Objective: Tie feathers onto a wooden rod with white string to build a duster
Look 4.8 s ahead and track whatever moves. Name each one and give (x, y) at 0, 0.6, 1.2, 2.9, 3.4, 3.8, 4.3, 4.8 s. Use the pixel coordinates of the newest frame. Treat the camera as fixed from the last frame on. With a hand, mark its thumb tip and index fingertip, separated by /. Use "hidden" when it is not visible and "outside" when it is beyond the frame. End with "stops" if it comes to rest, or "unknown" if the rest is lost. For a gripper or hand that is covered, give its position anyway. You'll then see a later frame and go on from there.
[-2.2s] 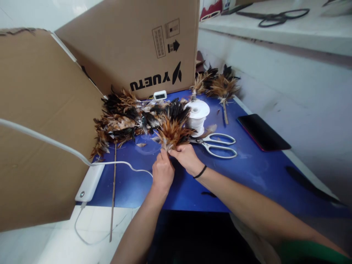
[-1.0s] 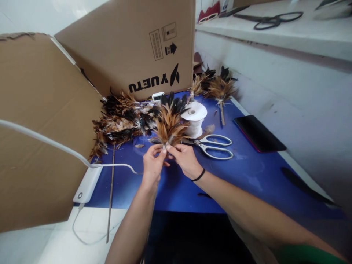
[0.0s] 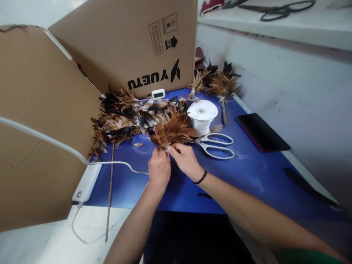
right hand: (168, 148)/(169, 155) (167, 148)/(168, 155) (167, 148)/(169, 154) (169, 148)/(170, 153) (169, 147)/(174, 153) (170, 146)/(176, 153) (168, 149)/(171, 153) (166, 145)/(172, 153)

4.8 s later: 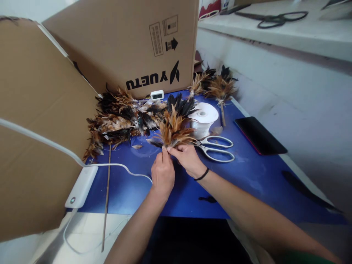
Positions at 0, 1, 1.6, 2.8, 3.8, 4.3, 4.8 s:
feather duster on a wooden rod: (173, 128) (173, 126) (173, 127) (168, 127) (165, 131) (170, 132) (170, 130)
left hand: (168, 157)/(166, 147) (170, 147)/(172, 151) (163, 151)/(168, 149) (166, 147)/(168, 156) (161, 151)/(164, 162) (162, 156)/(164, 156) (165, 155)/(170, 154)
right hand: (167, 147)/(173, 156) (170, 145)/(173, 153) (169, 148)/(171, 155) (166, 147)/(174, 155) (163, 151)/(166, 156) (165, 150)/(172, 159) (165, 148)/(171, 156)

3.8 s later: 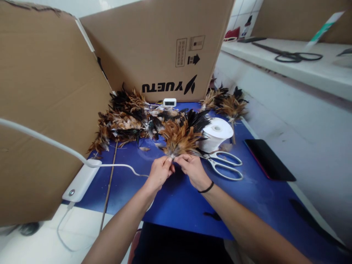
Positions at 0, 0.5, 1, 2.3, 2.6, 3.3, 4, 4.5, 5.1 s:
feather duster on a wooden rod: (180, 138) (183, 140) (185, 138) (188, 141) (181, 142) (175, 139) (175, 137) (174, 141) (176, 143)
small tuft of brown feathers: hidden hidden hidden hidden hidden hidden (126, 140) (172, 141) (173, 149)
left hand: (172, 157)/(173, 169) (171, 162)/(173, 162) (176, 162)/(180, 161) (178, 160)/(175, 166) (174, 161)/(173, 168) (171, 160)/(170, 162) (171, 162)/(167, 163) (172, 162)/(171, 162) (174, 164)/(175, 164)
right hand: (175, 158)/(176, 163) (176, 157)/(182, 167) (178, 155)/(182, 164) (178, 157)/(179, 165) (178, 160)/(179, 165) (131, 141)/(131, 144) (135, 146)/(132, 146) (177, 151)/(177, 149) (177, 161)/(177, 160)

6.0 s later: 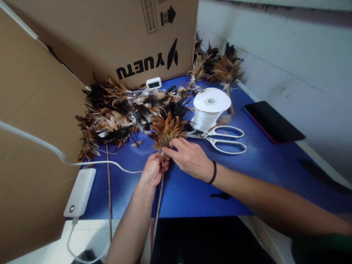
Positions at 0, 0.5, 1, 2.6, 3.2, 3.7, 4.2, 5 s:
tuft of long brown and black feathers: hidden hidden hidden hidden hidden (87, 148) (90, 141) (209, 145)
right hand: (172, 153)/(167, 153) (198, 160)/(189, 161) (173, 152)/(174, 154) (169, 151)/(176, 157) (116, 155)/(115, 160) (94, 161)/(97, 162) (111, 146)/(104, 139) (191, 154)/(194, 154)

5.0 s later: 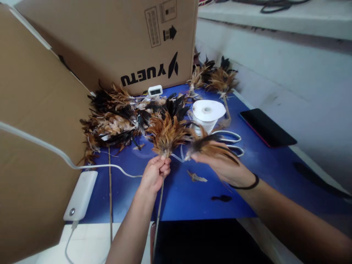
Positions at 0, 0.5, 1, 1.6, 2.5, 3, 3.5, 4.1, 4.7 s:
feather duster on a wooden rod: (167, 133) (175, 134) (180, 135) (180, 138) (180, 137) (173, 137) (176, 138) (179, 135) (184, 134)
tuft of long brown and black feathers: (209, 147) (206, 150) (191, 153) (183, 151) hidden hidden hidden hidden hidden
left hand: (169, 157)/(165, 161) (173, 158)/(171, 166) (171, 161)/(177, 166) (172, 163)/(177, 162) (171, 161)/(176, 163) (170, 158)/(170, 166) unknown
right hand: (192, 156)/(196, 156) (187, 158)/(189, 161) (178, 159)/(185, 166) (175, 155)/(178, 160) (173, 156)/(174, 159) (179, 168)/(177, 160) (175, 159)/(177, 164) (174, 157)/(177, 163) (177, 157)/(180, 167)

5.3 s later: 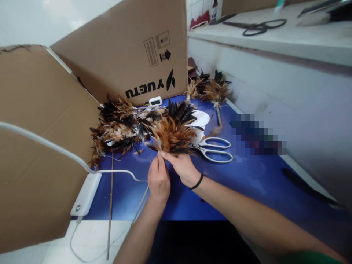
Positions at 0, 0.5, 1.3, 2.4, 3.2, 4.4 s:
feather duster on a wooden rod: (171, 134) (167, 137) (167, 139) (165, 141) (167, 142) (159, 143)
left hand: (163, 165)/(162, 154) (161, 167)/(164, 157) (164, 162)/(163, 161) (165, 162)/(166, 167) (168, 164)/(166, 169) (164, 160)/(161, 165)
right hand: (162, 152)/(160, 149) (162, 158)/(161, 160) (163, 159)/(161, 159) (164, 160)/(171, 167) (163, 162)/(163, 157) (225, 161)/(214, 157)

